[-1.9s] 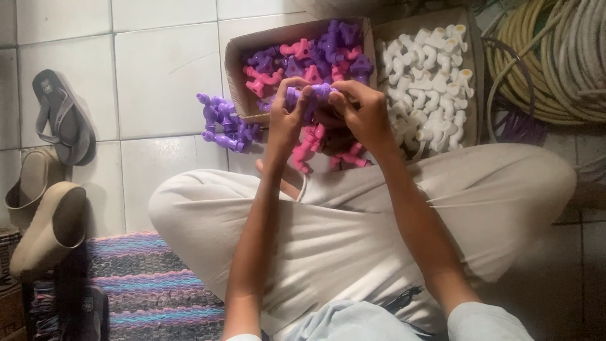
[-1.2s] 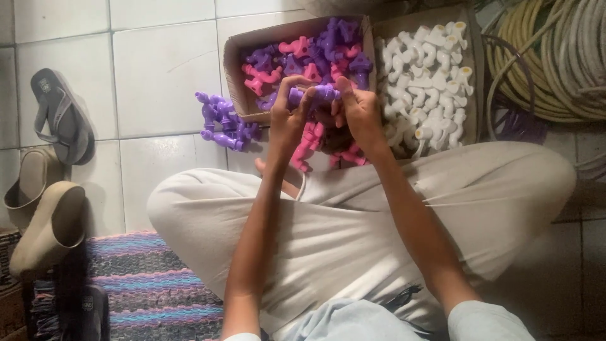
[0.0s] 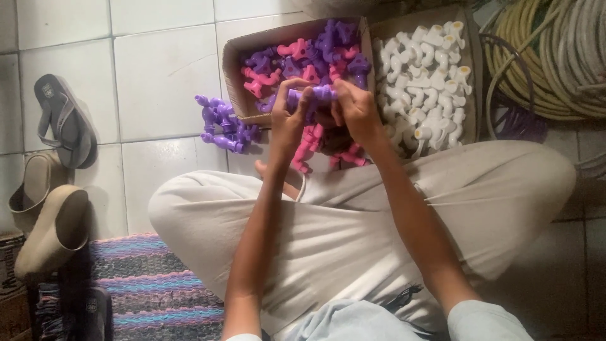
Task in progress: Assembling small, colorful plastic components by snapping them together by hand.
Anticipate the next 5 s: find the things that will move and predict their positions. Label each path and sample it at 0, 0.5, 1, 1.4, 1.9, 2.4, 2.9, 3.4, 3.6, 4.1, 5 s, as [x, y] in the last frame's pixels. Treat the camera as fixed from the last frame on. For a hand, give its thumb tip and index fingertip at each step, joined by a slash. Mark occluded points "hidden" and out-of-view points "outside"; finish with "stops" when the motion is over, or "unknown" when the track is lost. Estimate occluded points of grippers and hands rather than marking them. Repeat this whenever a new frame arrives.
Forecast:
purple plastic faucet piece: [315, 96] [313, 94] [312, 94] [314, 96] [314, 102] [304, 98] [213, 111] stops
pink plastic faucet piece: [262, 78] [262, 78] [262, 78] [262, 78] [262, 78] [262, 78] [262, 78] [262, 78] [262, 80] [252, 67] [300, 99]
brown cloth rag: [335, 136] [333, 135] [333, 135] [333, 137] [333, 139] [333, 137] [335, 124] [327, 122] [328, 122] [339, 115] [333, 116]
left hand: [314, 90]/[311, 84] [308, 88]/[307, 85] [311, 89]/[310, 84] [313, 90]/[312, 86] [317, 93]/[320, 93] [303, 103]/[306, 89] [226, 119]/[209, 104] [260, 105]/[254, 82] [261, 97]/[249, 77] [242, 70]/[238, 69] [294, 93]/[295, 97]
right hand: [338, 82]/[331, 111] [330, 91]/[331, 95] [332, 82]/[336, 112] [326, 91]/[329, 92] [315, 102]/[331, 104] [326, 90]/[320, 100] [346, 82]/[350, 78] [334, 115]/[332, 115] [329, 114]/[337, 108] [341, 88]/[342, 96] [345, 83]/[346, 88]

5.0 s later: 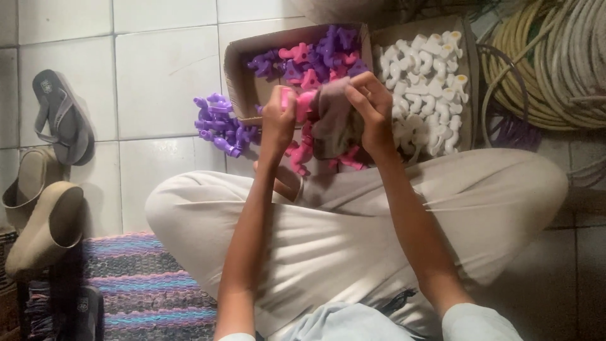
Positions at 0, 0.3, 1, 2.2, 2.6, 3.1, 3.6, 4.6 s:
pink plastic faucet piece: [301, 100] [305, 107] [320, 117] [307, 115] [311, 125] [311, 114] [303, 106] [301, 105]
brown cloth rag: [334, 118] [330, 127] [333, 143] [333, 154] [333, 163] [333, 159] [329, 150] [327, 141]
left hand: [295, 94]/[297, 99] [306, 98]/[307, 104] [320, 109]/[316, 112] [307, 102]/[309, 102] [317, 108]/[315, 110] [314, 107]/[309, 98] [294, 93]/[295, 97] [290, 89]/[296, 96]
right hand: [347, 86]/[348, 91] [333, 93]/[340, 87] [344, 97]/[338, 117] [322, 105]/[312, 118] [308, 148]/[320, 153] [312, 127]/[323, 131] [315, 98]/[302, 105] [322, 96]/[315, 98]

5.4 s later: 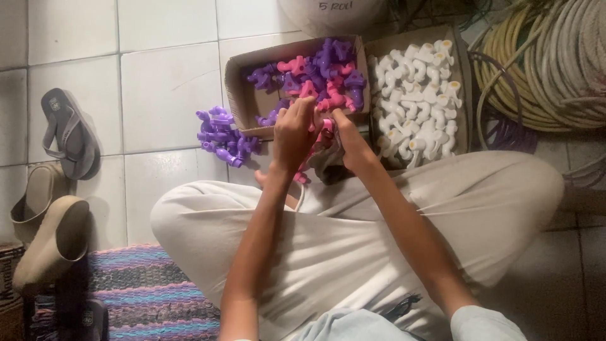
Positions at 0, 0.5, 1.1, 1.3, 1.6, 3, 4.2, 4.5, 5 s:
pink plastic faucet piece: [320, 126] [324, 124] [313, 118] [308, 112] [318, 114] stops
brown cloth rag: [330, 159] [332, 161] [330, 150] [335, 143] [336, 148] [330, 155] stops
left hand: [317, 110]/[317, 106] [322, 113]/[320, 113] [311, 107]/[318, 104] [302, 102]/[312, 101] [313, 104]/[321, 100] [302, 105]/[312, 99] [326, 109]/[325, 99] [333, 115]/[325, 95] [327, 113]/[322, 104]
right hand: [324, 112]/[315, 125] [337, 112]/[328, 122] [329, 99]/[329, 105] [359, 86]/[345, 100] [358, 89]/[343, 101] [336, 111]/[330, 114] [332, 101]/[325, 97] [333, 99]/[328, 97] [330, 99]/[324, 104]

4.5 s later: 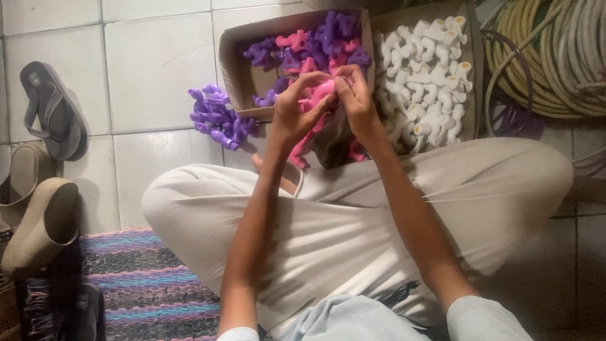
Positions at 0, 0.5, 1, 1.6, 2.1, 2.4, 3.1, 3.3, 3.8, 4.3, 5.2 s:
pink plastic faucet piece: [321, 93] [319, 95] [319, 95] [320, 97] [320, 95] [319, 98] [314, 95] [313, 97] [313, 106] [309, 97] [303, 106]
left hand: [338, 97]/[330, 74] [331, 94]/[327, 84] [333, 94]/[327, 85] [330, 97]/[328, 88] [335, 97]/[330, 82] [334, 95]/[327, 88] [323, 86]/[320, 84] [307, 80]/[317, 92] [306, 85]/[312, 107] [296, 78]/[306, 95] [294, 78]/[305, 97]
right hand: [338, 78]/[333, 77] [335, 79]/[328, 84] [336, 79]/[329, 76] [337, 80]/[328, 74] [335, 77]/[324, 71] [334, 83]/[321, 73] [324, 91]/[323, 77] [312, 98]/[313, 80] [314, 103]/[326, 109] [316, 91]/[318, 83] [311, 100]/[307, 82]

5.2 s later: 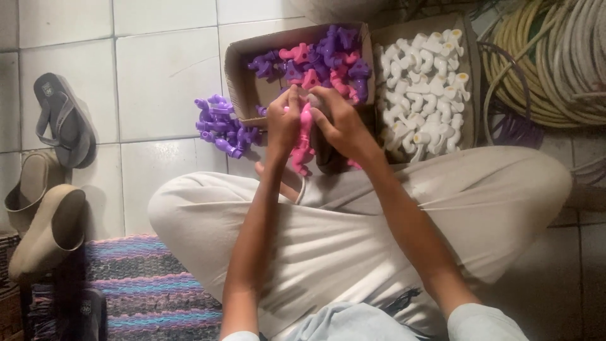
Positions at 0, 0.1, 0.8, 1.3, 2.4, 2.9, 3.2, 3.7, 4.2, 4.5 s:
pink plastic faucet piece: [305, 116] [307, 116] [315, 113] [316, 107] [312, 105] [307, 102] [307, 104] [314, 110] [317, 107] [326, 111]
brown cloth rag: [329, 149] [330, 149] [331, 145] [330, 142] [332, 128] [331, 126] [325, 141] [327, 145] stops
left hand: [296, 89]/[307, 107] [296, 88]/[307, 108] [308, 94]/[309, 113] [311, 91]/[309, 110] [294, 86]/[301, 103] [287, 85]/[295, 100] [290, 83]/[294, 101] [300, 88]/[310, 107] [306, 95]/[308, 113] [323, 101]/[316, 119]
right hand: [313, 110]/[309, 92] [313, 107]/[310, 91] [322, 98]/[317, 112] [325, 92]/[317, 103] [345, 85]/[337, 84] [343, 91]/[333, 82] [317, 101]/[313, 84] [319, 105]/[325, 98] [330, 96]/[324, 108] [331, 100]/[324, 93]

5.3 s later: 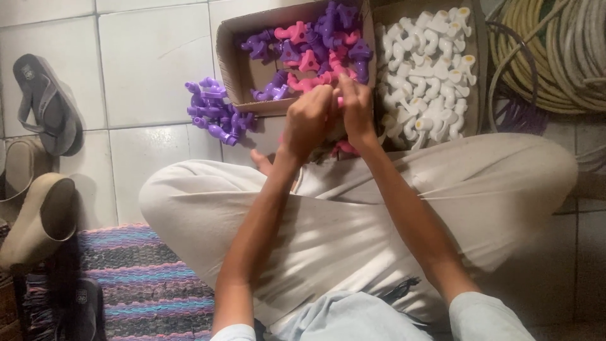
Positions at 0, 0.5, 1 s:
pink plastic faucet piece: [337, 101] [334, 113] [321, 125]
left hand: [336, 92]/[328, 110] [323, 88]/[329, 107] [322, 100]/[331, 114]
right hand: [345, 75]/[335, 101] [345, 74]/[342, 102] [329, 85]/[336, 108]

